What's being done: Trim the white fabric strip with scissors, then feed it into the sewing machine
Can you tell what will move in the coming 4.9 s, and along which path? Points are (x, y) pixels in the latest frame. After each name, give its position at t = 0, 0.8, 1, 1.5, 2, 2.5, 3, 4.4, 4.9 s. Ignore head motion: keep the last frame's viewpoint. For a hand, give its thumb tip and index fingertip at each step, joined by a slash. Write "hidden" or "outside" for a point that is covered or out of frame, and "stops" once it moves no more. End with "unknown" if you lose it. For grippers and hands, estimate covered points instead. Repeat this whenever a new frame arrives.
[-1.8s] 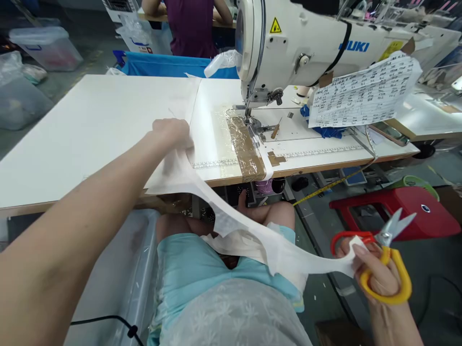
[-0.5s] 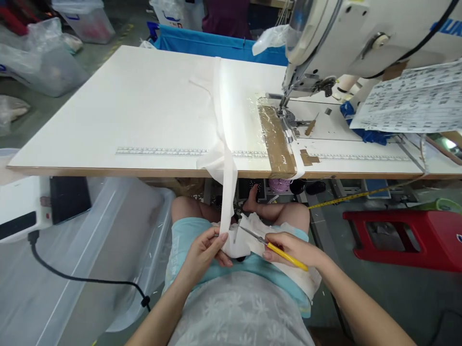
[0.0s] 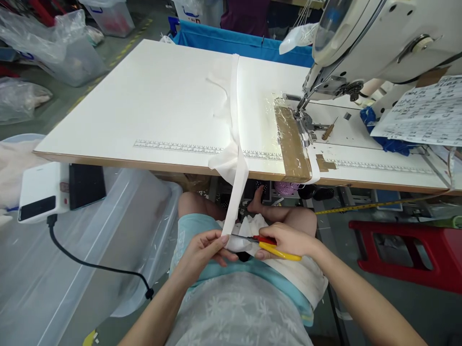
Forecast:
red and yellow scissors: (266, 245) (258, 244) (262, 243) (292, 253) (288, 258) (280, 251) (276, 249) (310, 253) (244, 212)
white fabric strip: (237, 168) (237, 167) (235, 159) (217, 162) (215, 166) (219, 167) (218, 168) (212, 138) (204, 150)
left hand: (232, 236)/(233, 243) (234, 236)/(233, 248) (223, 226)/(224, 224) (218, 211)/(216, 216) (256, 242)/(253, 247) (255, 228)/(248, 236) (251, 226)/(244, 235) (230, 118)/(228, 104) (223, 107)/(223, 106)
right hand: (255, 256)/(273, 245) (247, 249)/(265, 244) (252, 250)/(272, 247) (275, 253)/(293, 254) (274, 263)/(288, 262) (266, 258)/(283, 255) (262, 256)/(283, 251) (290, 249)/(296, 255) (230, 210)/(237, 197)

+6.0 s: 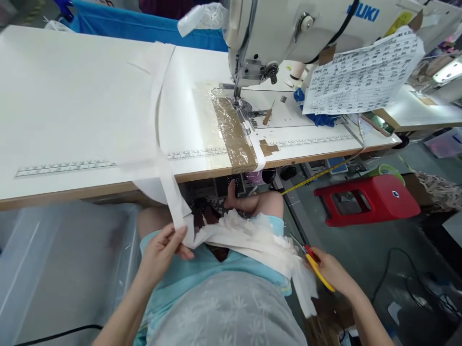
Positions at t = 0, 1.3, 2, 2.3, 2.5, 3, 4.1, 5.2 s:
red and yellow scissors: (310, 259) (220, 247) (220, 246) (230, 250) (237, 246) (258, 237) (250, 254) (240, 244)
white fabric strip: (163, 173) (133, 177) (136, 166) (136, 166) (146, 166) (116, 185) (127, 197) (129, 178)
left hand: (193, 228)/(190, 231) (178, 254)/(188, 261) (183, 253)/(190, 265) (159, 215)/(148, 202) (171, 201)/(175, 208) (210, 261)/(223, 252) (217, 243)/(217, 251) (224, 232)/(225, 240)
right hand: (303, 260)/(309, 260) (211, 257)/(229, 242) (214, 252)/(228, 243) (219, 256)/(240, 246) (225, 253)/(246, 244) (242, 242)/(258, 241) (237, 267)/(258, 255) (230, 243)/(241, 244)

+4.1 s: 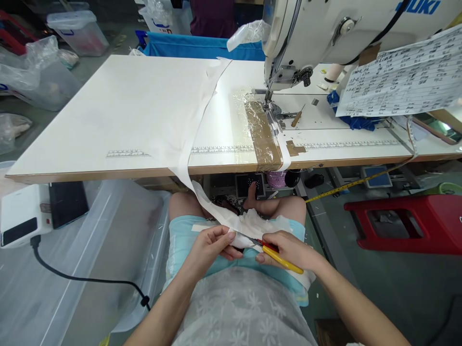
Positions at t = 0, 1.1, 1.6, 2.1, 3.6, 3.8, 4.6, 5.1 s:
red and yellow scissors: (267, 249) (259, 237) (355, 242) hidden (245, 236) (245, 234) (270, 232) (266, 233)
white fabric strip: (184, 168) (181, 158) (195, 170) (208, 156) (200, 149) (200, 149) (208, 138) (178, 153)
left hand: (238, 230)/(237, 240) (245, 222)/(245, 231) unknown
right hand: (254, 259)/(276, 252) (249, 234)/(260, 238) (321, 237)/(324, 246) unknown

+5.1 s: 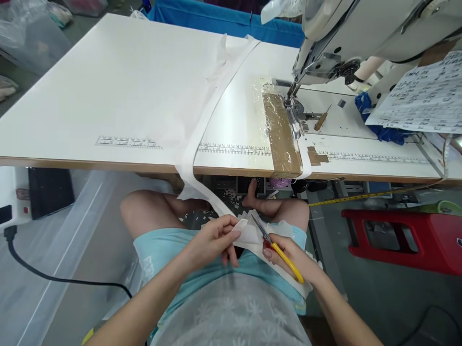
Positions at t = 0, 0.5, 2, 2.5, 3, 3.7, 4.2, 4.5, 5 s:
red and yellow scissors: (274, 246) (267, 243) (267, 237) (390, 271) (372, 299) (259, 245) stops
white fabric strip: (188, 159) (192, 161) (197, 158) (211, 178) (226, 163) (230, 156) (229, 158) (229, 156) (231, 139)
left hand: (246, 228)/(242, 233) (244, 223)/(238, 231) (256, 218)/(249, 227) unknown
right hand: (260, 253)/(274, 255) (254, 252)/(274, 249) (252, 236)/(266, 239) (360, 260)/(356, 269) (357, 290)/(362, 297) (247, 259)/(267, 248) (246, 249)/(266, 244) (246, 249)/(265, 245) (247, 247)/(269, 243)

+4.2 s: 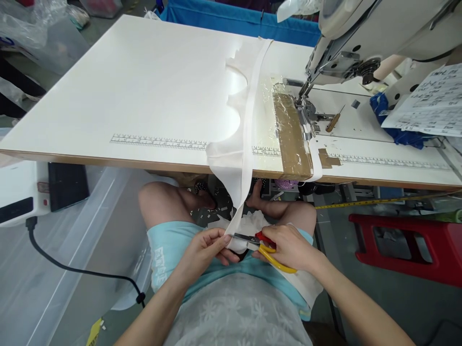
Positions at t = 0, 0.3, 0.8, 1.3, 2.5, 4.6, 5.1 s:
red and yellow scissors: (262, 245) (262, 245) (265, 245) (291, 257) (276, 250) hidden (290, 260)
white fabric strip: (238, 159) (238, 157) (240, 140) (235, 152) (221, 147) (237, 170) (249, 158)
left hand: (235, 234)/(236, 243) (236, 236)/(236, 245) (233, 233)/(234, 239) (231, 213)/(231, 223) (256, 226)/(249, 236) (232, 173)/(229, 180) (242, 232)/(241, 237)
right hand: (251, 251)/(271, 247) (252, 251)/(271, 248) (253, 249)/(275, 247) (274, 259)/(288, 263) (262, 259)/(283, 256) unknown

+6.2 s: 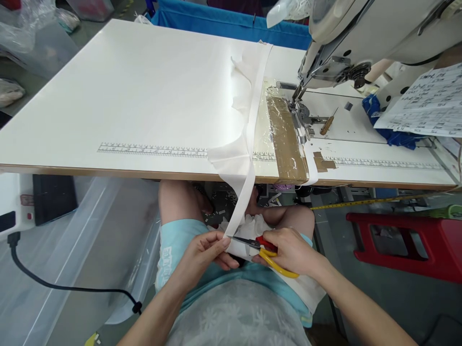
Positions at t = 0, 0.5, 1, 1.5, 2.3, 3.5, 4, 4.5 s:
red and yellow scissors: (262, 249) (266, 249) (299, 263) (291, 259) (278, 256) (282, 255) (415, 289) (373, 310)
white fabric strip: (242, 159) (243, 149) (226, 152) (216, 153) (215, 157) (215, 158) (220, 181) (227, 168)
left hand: (234, 237)/(233, 246) (222, 223)/(220, 217) (214, 211)/(211, 214) (258, 245)/(255, 252) (253, 236)/(246, 247) (253, 201)/(246, 204) (228, 102)/(225, 109) (235, 228)/(231, 235)
right hand: (251, 257)/(275, 253) (253, 256)/(278, 252) (282, 264)/(297, 269) (277, 265)/(294, 267) (264, 267)/(285, 260) (267, 251)/(281, 256) (381, 273)/(374, 286) (355, 302)/(367, 312)

